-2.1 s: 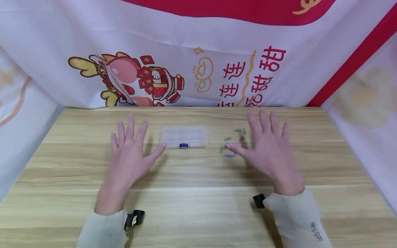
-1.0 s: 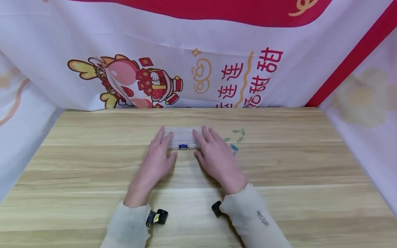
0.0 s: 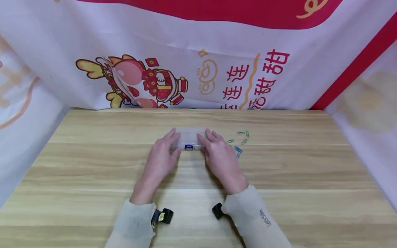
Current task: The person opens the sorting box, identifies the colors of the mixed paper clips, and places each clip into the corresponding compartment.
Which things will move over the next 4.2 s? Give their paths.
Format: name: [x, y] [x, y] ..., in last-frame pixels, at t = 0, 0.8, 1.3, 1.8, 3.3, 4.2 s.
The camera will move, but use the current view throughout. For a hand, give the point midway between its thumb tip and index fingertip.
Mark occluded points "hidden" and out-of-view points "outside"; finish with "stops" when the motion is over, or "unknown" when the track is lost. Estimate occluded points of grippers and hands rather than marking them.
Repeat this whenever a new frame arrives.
right hand: [196, 140] [197, 140] [191, 142] [191, 142] [189, 144] [192, 142]

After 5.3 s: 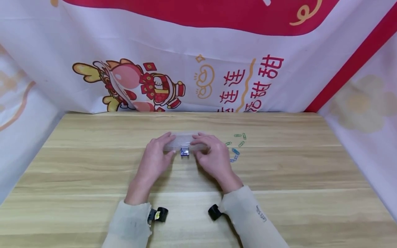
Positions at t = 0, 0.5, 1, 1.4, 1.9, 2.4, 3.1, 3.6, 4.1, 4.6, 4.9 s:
right hand: [190, 147] [192, 145] [193, 145] [193, 146] [194, 148] [195, 148] [197, 146] [197, 146] [203, 129] stops

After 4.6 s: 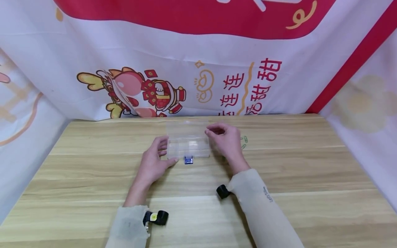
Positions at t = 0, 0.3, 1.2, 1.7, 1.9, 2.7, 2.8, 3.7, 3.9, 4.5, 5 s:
blue paper clip: [237, 154] [237, 154] [237, 154] [237, 154] [237, 153] [235, 153] [235, 152] [236, 149] [236, 149] [235, 148] [218, 145]
right hand: [204, 130] [203, 132] [233, 142] [238, 151] [236, 154] [236, 154] [236, 154] [237, 149] [237, 149] [237, 147] [219, 146]

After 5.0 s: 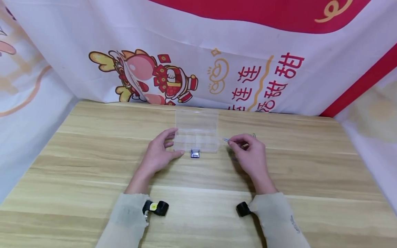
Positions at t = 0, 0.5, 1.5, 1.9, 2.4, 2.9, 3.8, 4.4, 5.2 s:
blue paper clip: [226, 141] [213, 137] [212, 142] stops
blue paper clip: [245, 156] [245, 156] [245, 156] [245, 156] [245, 156] [245, 155] [245, 153] [247, 147] [217, 135]
right hand: [227, 141] [213, 137] [212, 138] [224, 137] [244, 149] [242, 152] [243, 153] [246, 146] [216, 134]

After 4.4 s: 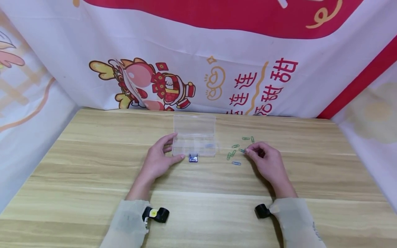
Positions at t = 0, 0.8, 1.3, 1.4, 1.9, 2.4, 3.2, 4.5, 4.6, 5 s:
blue paper clip: [245, 151] [215, 139] [210, 141] stops
blue paper clip: [236, 163] [236, 163] [236, 163] [236, 163] [236, 163] [235, 163] [236, 160] [238, 145] [236, 141] [218, 137]
right hand: [244, 149] [214, 138] [209, 137] [210, 137] [237, 145] [235, 159] [235, 160] [238, 144] [236, 141] [219, 138]

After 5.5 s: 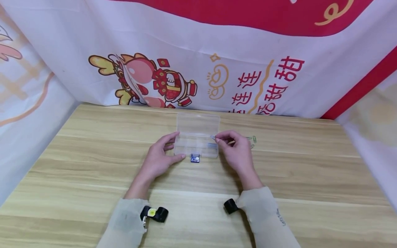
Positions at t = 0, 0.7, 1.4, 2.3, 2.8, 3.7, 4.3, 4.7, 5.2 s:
green paper clip: hidden hidden [235, 153] [233, 153] [238, 147] [229, 141] [218, 143] [213, 143] [211, 144]
right hand: [213, 138] [224, 141] [235, 149] [234, 151] [237, 147] [230, 141] [219, 143] [213, 143] [211, 144]

